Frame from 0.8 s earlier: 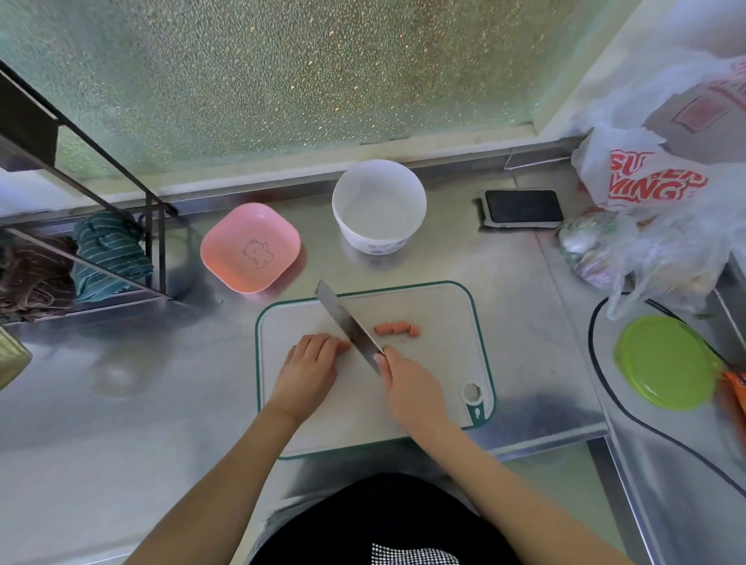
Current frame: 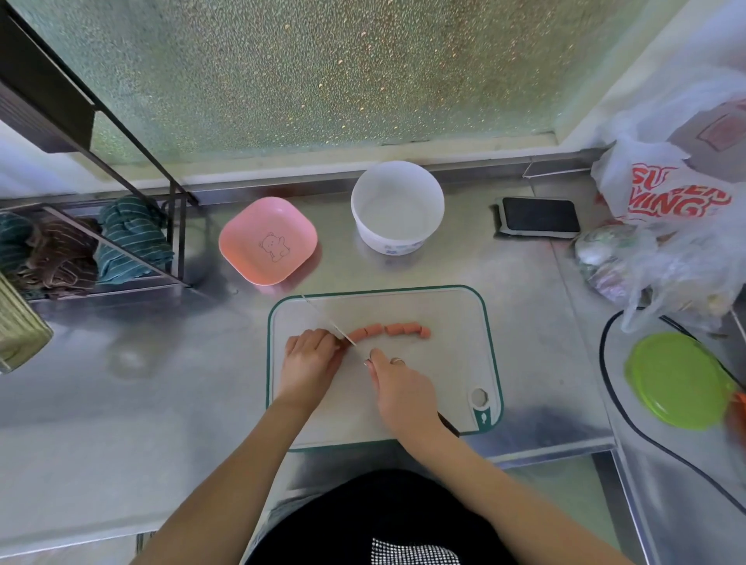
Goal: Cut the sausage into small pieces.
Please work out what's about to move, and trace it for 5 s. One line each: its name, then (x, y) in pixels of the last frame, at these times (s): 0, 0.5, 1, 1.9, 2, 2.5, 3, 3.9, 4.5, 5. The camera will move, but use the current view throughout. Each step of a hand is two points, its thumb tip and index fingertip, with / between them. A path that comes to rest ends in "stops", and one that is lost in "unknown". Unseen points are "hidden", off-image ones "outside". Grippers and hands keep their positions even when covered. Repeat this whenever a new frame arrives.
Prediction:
kitchen knife with black handle: (359, 352) (364, 339) (372, 341) (455, 347) (452, 346) (412, 349) (397, 354) (385, 350) (379, 337) (378, 342)
bunch of sausage pieces: (375, 331) (380, 328) (395, 330) (393, 331) (396, 327) (390, 329) (384, 325) (358, 321) (326, 325) (326, 322)
left hand: (334, 360)/(331, 354) (338, 354)/(338, 349) (340, 344)/(336, 337) (366, 339)/(371, 321) (374, 340)/(379, 322) (401, 339)/(393, 315) (387, 335)/(378, 305) (368, 325)/(365, 317) (339, 316)/(331, 311) (331, 325)/(333, 321)
right hand: (369, 363)/(374, 361) (376, 347)/(377, 350) (392, 350)/(387, 369) (471, 351)/(468, 372) (470, 352)/(467, 375) (428, 354)/(425, 373) (406, 362)/(398, 377) (397, 354)/(392, 369) (393, 342)/(391, 356) (394, 346)/(394, 365)

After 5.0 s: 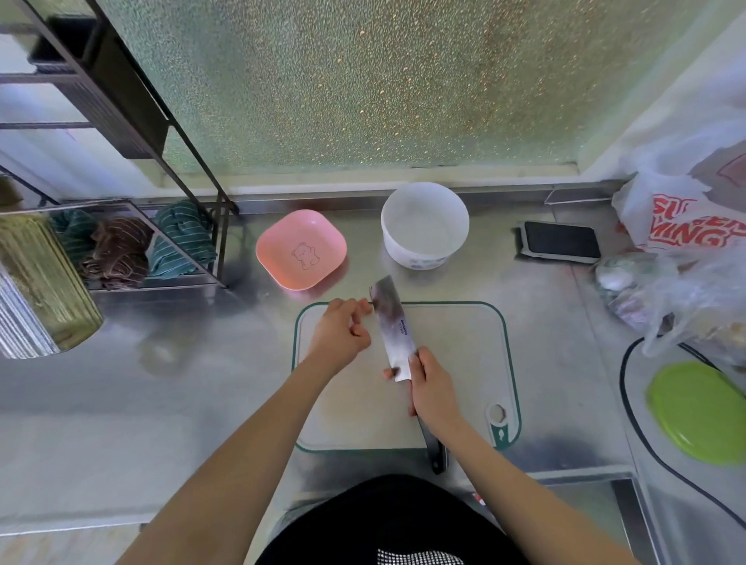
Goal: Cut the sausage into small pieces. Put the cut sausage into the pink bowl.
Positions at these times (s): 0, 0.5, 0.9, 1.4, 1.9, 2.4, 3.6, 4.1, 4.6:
kitchen knife with black handle: (400, 351) (403, 352) (403, 351) (403, 351) (403, 353) (404, 353) (341, 282) (362, 305) (398, 367)
bunch of sausage pieces: (353, 326) (339, 324) (325, 295) (310, 261) (304, 258) stops
left hand: (355, 331)/(358, 327) (340, 315)/(343, 314) (365, 314)/(358, 300) (321, 260)/(317, 259) (304, 234)/(307, 224) (364, 346)/(362, 314) (294, 260)/(301, 250) (307, 311)/(300, 296) (356, 365)/(357, 346)
right hand: (415, 356)/(415, 374) (418, 353)/(418, 371) (420, 354)/(420, 371) (421, 357)/(421, 374) (420, 359)/(423, 377) (423, 359)/(427, 377) (360, 286)/(366, 302) (357, 320)/(368, 322) (405, 393)/(413, 375)

